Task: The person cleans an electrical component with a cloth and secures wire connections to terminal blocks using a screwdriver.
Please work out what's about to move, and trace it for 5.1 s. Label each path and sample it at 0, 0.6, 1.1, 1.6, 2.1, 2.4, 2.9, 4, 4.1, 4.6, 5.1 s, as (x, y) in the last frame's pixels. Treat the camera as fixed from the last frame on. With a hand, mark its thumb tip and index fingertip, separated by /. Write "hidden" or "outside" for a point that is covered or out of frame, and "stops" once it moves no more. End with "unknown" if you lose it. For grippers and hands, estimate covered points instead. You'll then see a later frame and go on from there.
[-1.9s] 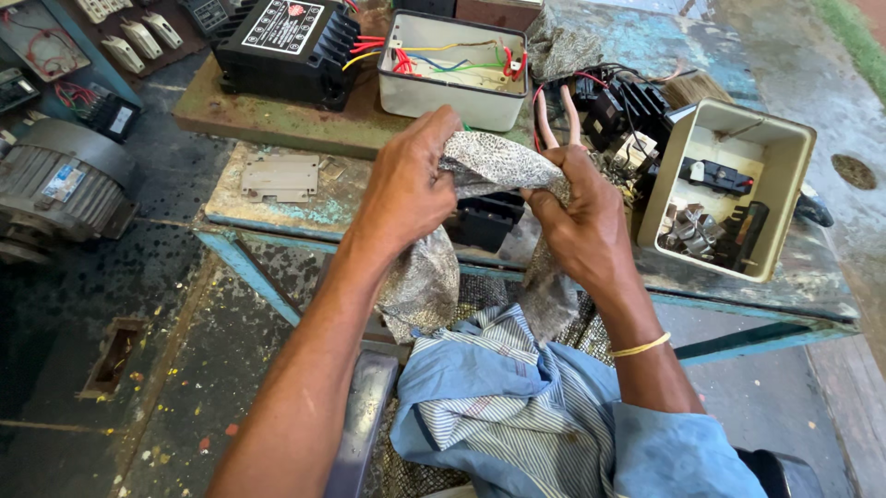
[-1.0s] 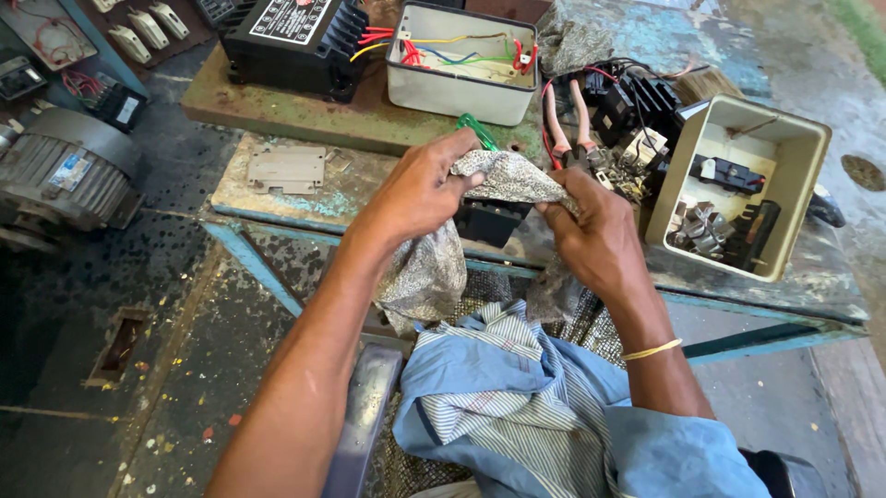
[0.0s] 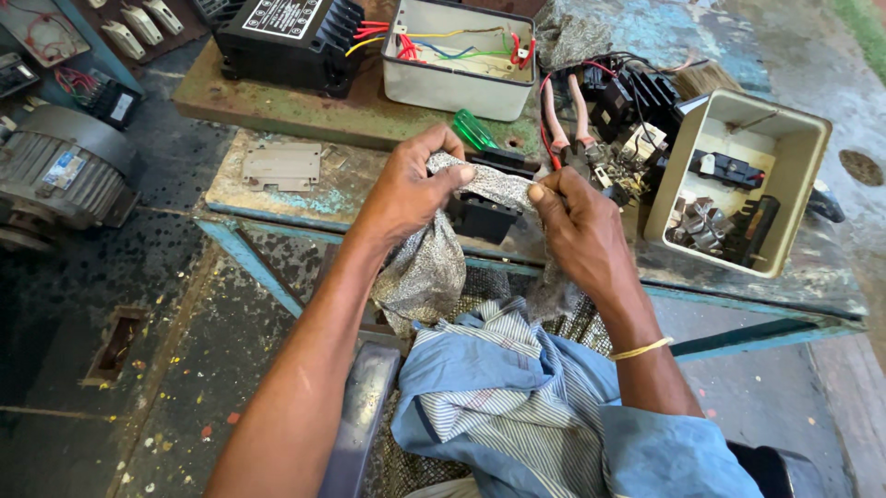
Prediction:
grey speckled cloth: (464, 187) (463, 187) (457, 195) (453, 192) (458, 191) (431, 254) (427, 262) (498, 195) (497, 194) (502, 192) (504, 191)
left hand: (473, 171)/(456, 168) (458, 186)/(453, 171) (460, 180)/(449, 177) (447, 184)/(437, 183) (451, 185)/(452, 175) (449, 190)/(449, 188) (453, 185)/(443, 181) (509, 226)/(491, 166) (508, 227)/(489, 164) (503, 225)/(485, 171) (505, 227)/(484, 171)
right hand: (533, 189)/(542, 197) (541, 192)/(541, 181) (543, 199)/(547, 189) (531, 194)/(541, 187) (537, 198)/(539, 178) (476, 231)/(498, 171) (479, 226)/(497, 170) (529, 198)/(525, 186) (531, 202)/(524, 188) (554, 208)/(543, 195) (561, 212)/(549, 202)

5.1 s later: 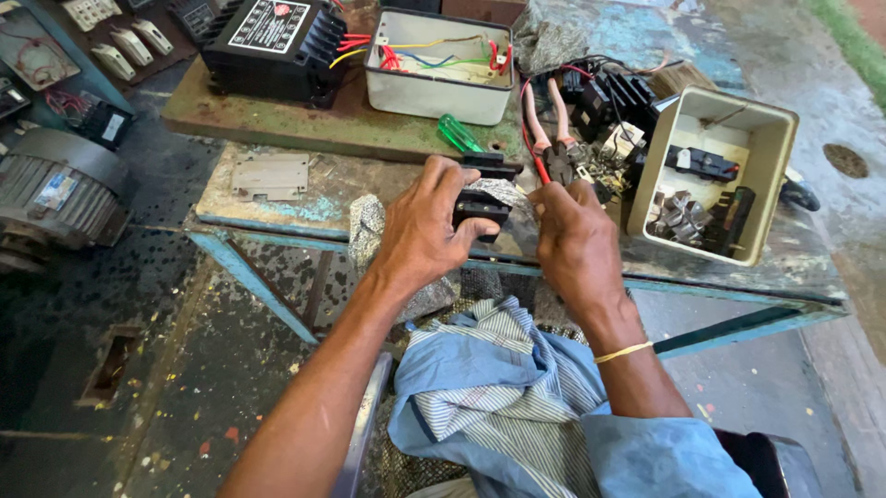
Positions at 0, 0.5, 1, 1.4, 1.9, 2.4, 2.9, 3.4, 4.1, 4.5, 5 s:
grey speckled cloth: (491, 191) (464, 190) (415, 257) (418, 262) (471, 193) (483, 192) (490, 187) (465, 186) (462, 186) (479, 190) (481, 185)
left hand: (493, 226)/(471, 172) (464, 202)/(465, 169) (439, 189)/(445, 186) (422, 189)/(432, 173) (458, 223)/(469, 165) (481, 225)/(470, 169) (483, 224)/(468, 164) (459, 183)/(451, 172) (431, 200)/(446, 172) (448, 215)/(451, 165) (489, 214)/(459, 169)
right hand: (547, 209)/(535, 201) (479, 213)/(495, 171) (476, 218)/(493, 172) (482, 214)/(492, 175) (481, 215)/(496, 168) (515, 203)/(522, 192) (564, 208)/(559, 205) (477, 219)/(497, 171) (480, 221)/(497, 173) (486, 227)/(515, 170) (539, 206)/(544, 194)

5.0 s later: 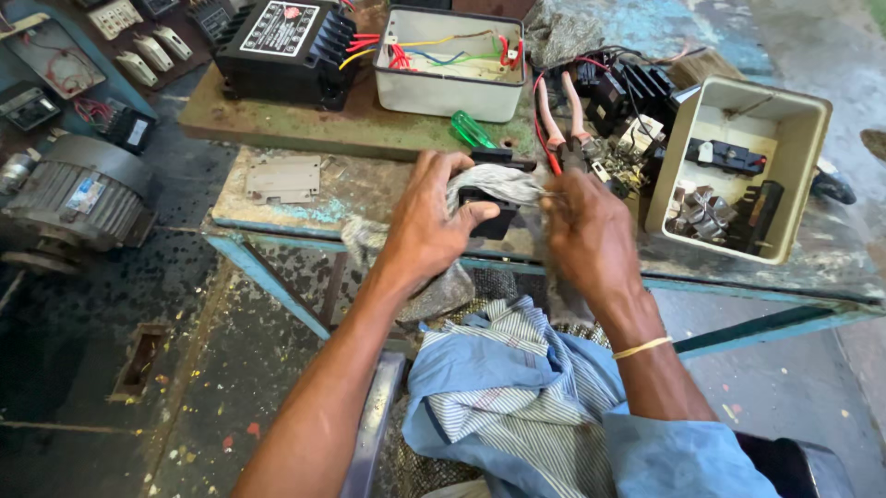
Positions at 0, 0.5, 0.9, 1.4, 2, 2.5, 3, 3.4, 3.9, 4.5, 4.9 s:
grey speckled cloth: (491, 183) (495, 176) (473, 165) (472, 149) (480, 148) (475, 157) (468, 167) (472, 171) (462, 175) (456, 188) (433, 237)
left hand: (500, 212)/(468, 167) (493, 190)/(463, 156) (460, 175)/(448, 159) (446, 155)/(449, 107) (459, 165)/(470, 116) (475, 157)/(473, 133) (460, 165)/(467, 155) (472, 172)/(458, 173) (469, 172)/(458, 171) (465, 183)/(451, 190) (467, 177)/(450, 185)
right hand: (551, 202)/(556, 190) (575, 172)/(579, 176) (565, 145)/(549, 127) (530, 150)/(525, 134) (537, 151)/(551, 135) (542, 159)/(536, 165) (535, 174)/(536, 175) (534, 171)/(537, 174) (543, 176)/(541, 165) (544, 174)/(544, 168) (523, 165)/(541, 172)

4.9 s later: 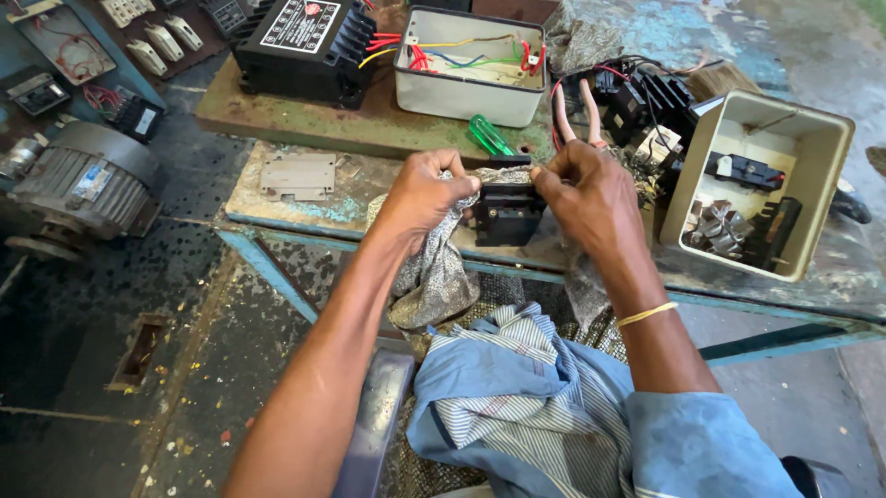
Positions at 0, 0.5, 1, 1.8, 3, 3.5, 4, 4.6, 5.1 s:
grey speckled cloth: (443, 242) (437, 258) (434, 265) (439, 270) (411, 267) (394, 257) (396, 253) (434, 223) (464, 192)
left hand: (479, 183)/(462, 190) (471, 191)/(460, 192) (477, 173)/(468, 175) (451, 187)/(441, 186) (456, 194)/(445, 189) (444, 199)/(450, 188) (385, 262)/(394, 242) (414, 202)/(454, 181) (478, 125)/(481, 135)
right hand: (537, 173)/(554, 181) (513, 194)/(523, 179) (486, 225)/(515, 180) (486, 217)/(516, 181) (479, 216)/(508, 179) (486, 217)/(514, 181) (486, 215)/(518, 182) (491, 217)/(526, 136) (590, 128)/(566, 140)

